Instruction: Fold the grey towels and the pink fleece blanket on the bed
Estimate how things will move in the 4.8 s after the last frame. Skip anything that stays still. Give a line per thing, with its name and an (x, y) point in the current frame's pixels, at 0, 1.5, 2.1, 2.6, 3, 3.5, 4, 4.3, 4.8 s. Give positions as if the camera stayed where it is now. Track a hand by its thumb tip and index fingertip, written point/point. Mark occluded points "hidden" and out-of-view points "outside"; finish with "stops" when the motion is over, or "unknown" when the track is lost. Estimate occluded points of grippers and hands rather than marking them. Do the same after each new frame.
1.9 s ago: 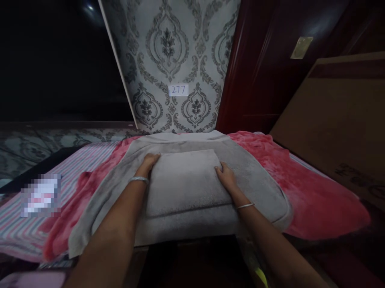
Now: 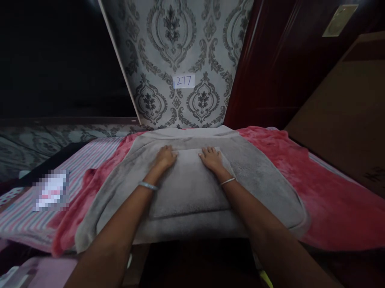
left hand: (175, 154)/(171, 148) (164, 168)/(157, 162) (162, 174)/(156, 169) (163, 166)/(157, 161) (159, 166)/(154, 160) (187, 165)/(181, 156) (183, 164)/(176, 157) (171, 159)/(167, 154) (160, 185)/(156, 173)
right hand: (200, 154)/(202, 149) (225, 166)/(222, 168) unknown

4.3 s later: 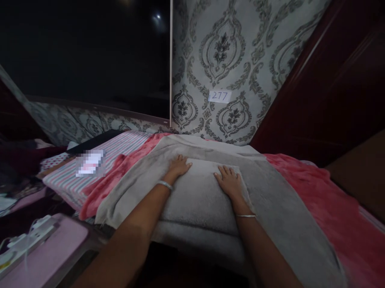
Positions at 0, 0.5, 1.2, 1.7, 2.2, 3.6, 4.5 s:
left hand: (190, 164)/(187, 158) (175, 185)/(174, 173) (176, 185)/(168, 171) (175, 175)/(169, 164) (175, 172)/(173, 162) (201, 177)/(197, 165) (183, 192)/(179, 179)

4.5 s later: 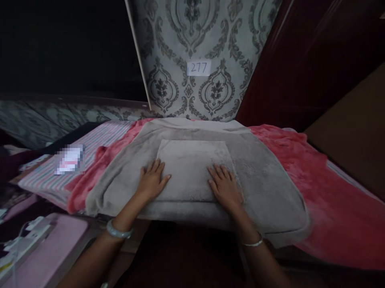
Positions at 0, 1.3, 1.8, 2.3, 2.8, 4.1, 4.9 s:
left hand: (168, 174)/(164, 163) (177, 144)/(172, 139) (194, 145)/(191, 140) (205, 156)/(200, 146) (210, 171)/(207, 160) (237, 204)/(237, 183) (174, 187)/(172, 171)
right hand: (210, 180)/(208, 169) (232, 143)/(226, 136) (239, 148)/(233, 142) (240, 148)/(232, 141) (242, 148)/(233, 142) (259, 165)/(246, 158) (217, 178)/(217, 169)

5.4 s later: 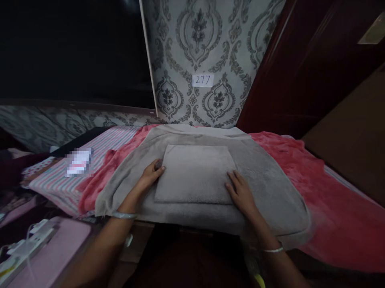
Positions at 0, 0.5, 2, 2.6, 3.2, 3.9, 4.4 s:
small folded grey towel: (196, 174) (198, 174) (221, 152) (233, 122) (199, 176) (201, 170) (203, 171)
right hand: (225, 184)/(225, 174) (181, 201)/(175, 182) (253, 135)/(247, 126) (288, 96)/(281, 88) (226, 141)/(224, 132) (248, 189)/(245, 185) (251, 187)/(244, 179)

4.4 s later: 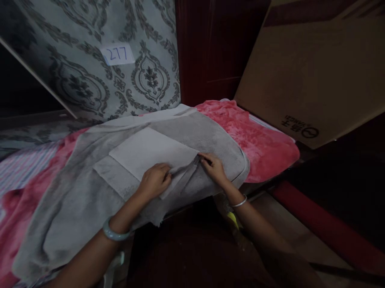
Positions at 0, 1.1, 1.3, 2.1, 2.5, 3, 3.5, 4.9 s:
small folded grey towel: (150, 166) (150, 167) (150, 168) (150, 167) (149, 167) (154, 171) (154, 171) (156, 172)
left hand: (168, 174)/(170, 177) (173, 182)/(174, 177) (182, 190)/(178, 175) (168, 175)/(171, 174) (169, 176)/(172, 175) (160, 164)/(161, 167) (126, 145)/(125, 147) (143, 136)/(140, 138)
right hand: (202, 160)/(196, 155) (194, 167)/(195, 167) (190, 162)/(194, 163) (195, 166)/(190, 163) (192, 161)/(191, 159) (195, 166)/(191, 162) stops

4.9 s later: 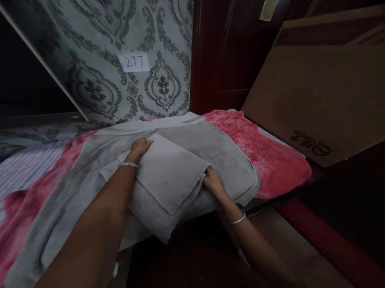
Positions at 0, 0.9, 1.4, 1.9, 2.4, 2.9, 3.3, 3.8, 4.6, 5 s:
small folded grey towel: (163, 180) (162, 177) (161, 179) (163, 178) (163, 181) (162, 182) (158, 180) (158, 177) stops
left hand: (152, 141)/(148, 143) (148, 144)/(144, 144) (130, 153)/(131, 154) (130, 156)/(129, 160) (130, 156)/(131, 159) (135, 156)/(128, 154) (133, 146)/(131, 141) (135, 142)/(131, 136) (147, 212)/(153, 206) (154, 211)/(158, 202)
right hand: (205, 178)/(199, 173) (208, 174)/(204, 176) (176, 212)/(168, 193) (180, 201)/(169, 201) (158, 211)/(149, 194) (157, 215)/(148, 198) (176, 158)/(170, 144) (171, 126)/(165, 121) (196, 197)/(190, 197) (189, 196)/(182, 194)

